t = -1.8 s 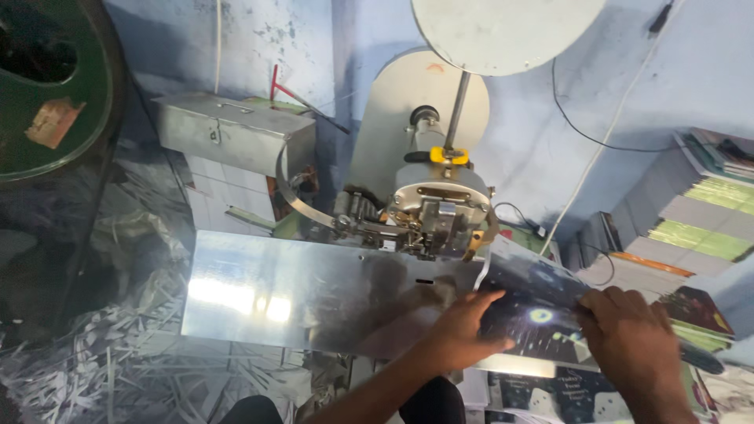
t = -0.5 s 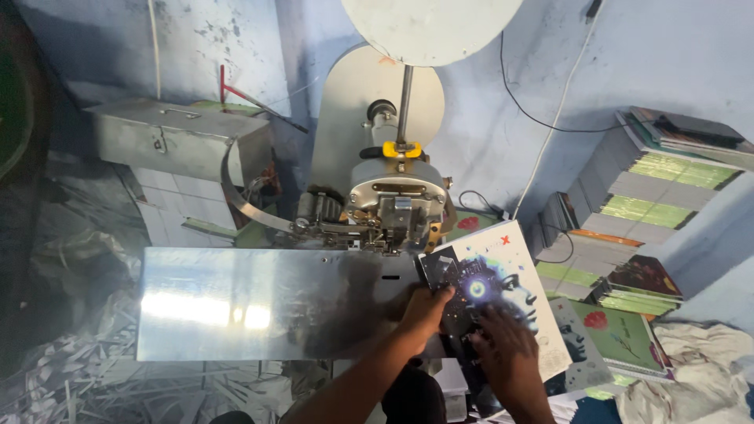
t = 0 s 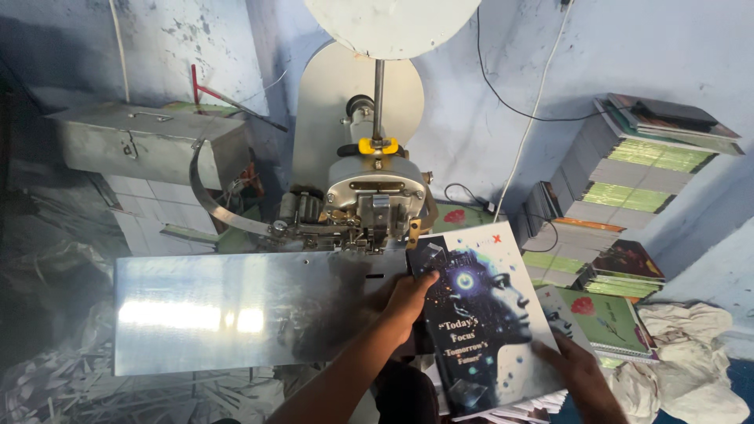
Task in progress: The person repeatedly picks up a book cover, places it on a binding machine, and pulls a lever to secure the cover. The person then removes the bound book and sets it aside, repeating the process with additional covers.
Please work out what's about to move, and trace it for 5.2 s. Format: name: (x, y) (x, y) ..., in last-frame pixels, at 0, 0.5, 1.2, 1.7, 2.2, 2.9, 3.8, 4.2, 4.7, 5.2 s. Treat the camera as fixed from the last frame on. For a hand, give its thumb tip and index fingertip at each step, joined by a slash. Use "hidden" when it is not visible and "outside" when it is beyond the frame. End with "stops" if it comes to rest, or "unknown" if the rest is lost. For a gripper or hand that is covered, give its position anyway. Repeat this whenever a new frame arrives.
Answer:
notebook with blue face cover: (485, 318) (513, 319) (656, 383) outside outside outside hidden hidden hidden hidden
left hand: (434, 274)/(441, 281) (438, 267)/(447, 284) (448, 281)/(452, 289) (445, 282)/(451, 289) (444, 284)/(450, 290) (418, 295)/(427, 303) (297, 298)/(298, 285) (263, 291)/(266, 278) (235, 294)/(235, 275) (186, 305)/(182, 286)
right hand: (534, 341)/(531, 331) (544, 380)/(538, 362) outside outside outside (554, 326)/(573, 307) (409, 308)/(412, 276) (355, 299)/(356, 273) (278, 289)/(272, 267) (228, 274)/(225, 241)

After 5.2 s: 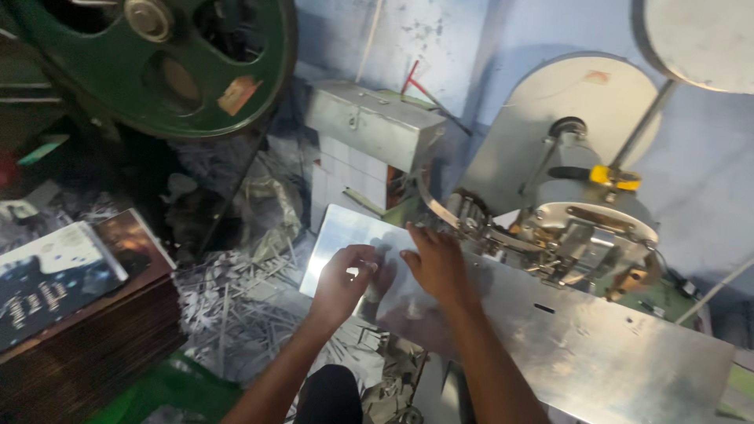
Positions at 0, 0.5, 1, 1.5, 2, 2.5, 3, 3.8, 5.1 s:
notebook with blue face cover: (41, 283) (41, 283) (41, 283) outside (13, 290) (3, 286) (15, 272) (109, 255) (324, 255)
left hand: (372, 268)/(372, 251) (269, 271)/(262, 251) (160, 280)/(141, 263) (139, 309)/(92, 280) (137, 304)/(142, 280) (152, 320)/(152, 291) (173, 320)/(178, 292) (216, 308)/(196, 283) (299, 224)/(297, 207)
right hand: (402, 254)/(409, 224) (396, 243)/(412, 229) (395, 243)/(412, 230) (393, 245)/(409, 228) (380, 235)/(394, 218) (251, 266)/(258, 251) (206, 269)/(206, 275) (264, 281)/(263, 259) (399, 287)/(403, 260)

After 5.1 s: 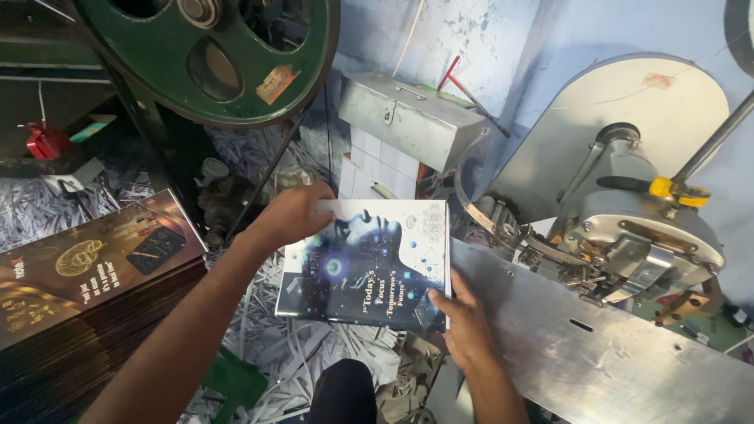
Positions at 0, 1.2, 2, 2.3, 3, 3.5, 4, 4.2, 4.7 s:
notebook with blue face cover: (366, 264) (367, 269) (371, 262) (368, 257) (363, 263) (334, 233) (324, 235) (319, 217) (363, 248)
left hand: (330, 219)/(328, 201) (325, 230)/(313, 208) (308, 227)/(305, 228) (292, 279)/(303, 268) (298, 294)/(304, 278) (269, 274)/(272, 263) (246, 258)/(252, 242) (237, 232)/(242, 217) (290, 186)/(292, 183)
right hand: (430, 293)/(434, 264) (441, 302)/(443, 273) (443, 299)/(446, 271) (440, 295)/(444, 266) (428, 294)/(434, 269) (423, 296)/(437, 245) (396, 298)/(387, 269) (385, 292)/(381, 275) (423, 257)/(419, 250)

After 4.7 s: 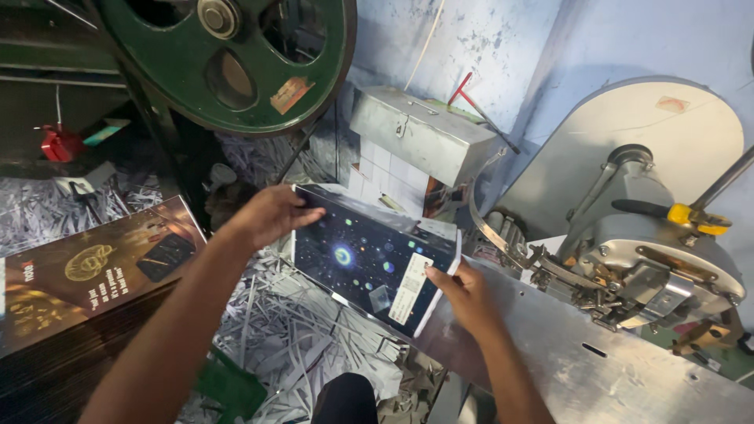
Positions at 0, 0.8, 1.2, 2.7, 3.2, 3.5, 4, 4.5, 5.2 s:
notebook with blue face cover: (371, 261) (402, 285) (408, 291) (498, 341) (513, 346) (525, 355) (528, 355) (545, 366) (578, 387)
left hand: (301, 197)/(303, 194) (359, 219)/(353, 218) (369, 224)/(360, 224) (449, 264)/(433, 266) (463, 271)/(449, 278) (474, 277)/(460, 282) (477, 278)/(466, 255) (480, 297)/(491, 280) (513, 313)/(522, 293)
right hand: (431, 273)/(427, 265) (475, 280)/(474, 296) (484, 289)/(486, 304) (592, 340)/(601, 360) (610, 356)/(628, 323) (628, 365)/(641, 330) (629, 365)/(645, 333) (649, 375)/(671, 349) (686, 396)/(706, 363)

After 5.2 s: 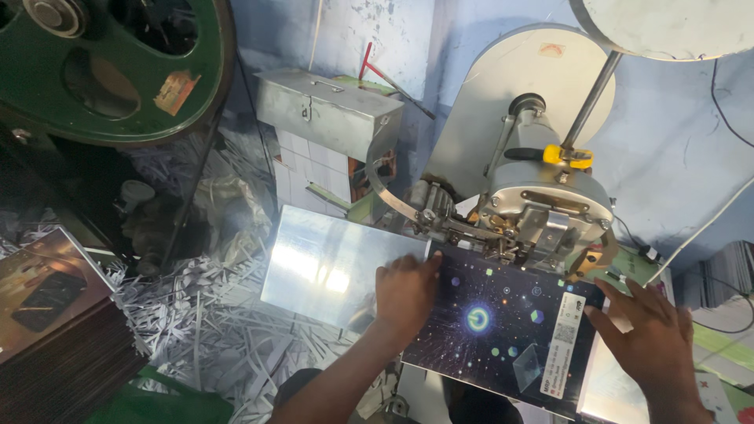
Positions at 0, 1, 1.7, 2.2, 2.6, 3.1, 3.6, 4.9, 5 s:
notebook with blue face cover: (500, 330) (534, 337) (562, 348) (568, 353) (568, 356) (602, 356) (729, 390) (717, 370) (716, 372)
left hand: (433, 275)/(438, 255) (459, 290)/(468, 269) (485, 300)/(493, 275) (489, 303)/(497, 279) (489, 306)/(497, 277) (513, 341)/(515, 279) (644, 395)/(595, 304) (629, 334)/(628, 342) (628, 343)/(628, 350)
right hand: (589, 315)/(601, 282) (540, 296)/(554, 269) (540, 295)/(555, 272) (545, 296)/(559, 274) (562, 313)/(577, 286) (616, 333)/(620, 288) (752, 366)/(752, 347) (662, 403)/(669, 369) (650, 403)/(661, 369)

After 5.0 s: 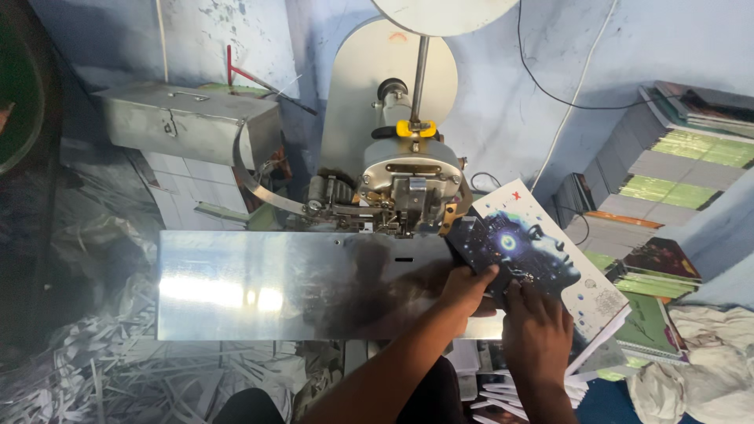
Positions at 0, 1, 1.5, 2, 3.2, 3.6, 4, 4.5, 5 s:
notebook with blue face cover: (538, 271) (531, 292) (560, 298) (668, 367) outside outside outside hidden hidden
left hand: (494, 270)/(497, 277) (477, 272)/(479, 279) (474, 265)/(471, 277) (490, 295)/(483, 285) (486, 296)/(482, 286) (472, 289)/(482, 287) (447, 288)/(451, 280) (362, 277)/(367, 267) (288, 285)/(289, 274)
right hand: (512, 312)/(514, 283) (566, 360)/(558, 348) (577, 378)/(577, 367) outside outside (657, 381)/(642, 369) (562, 307)/(565, 288) (451, 287)/(463, 262) (367, 277)/(372, 250)

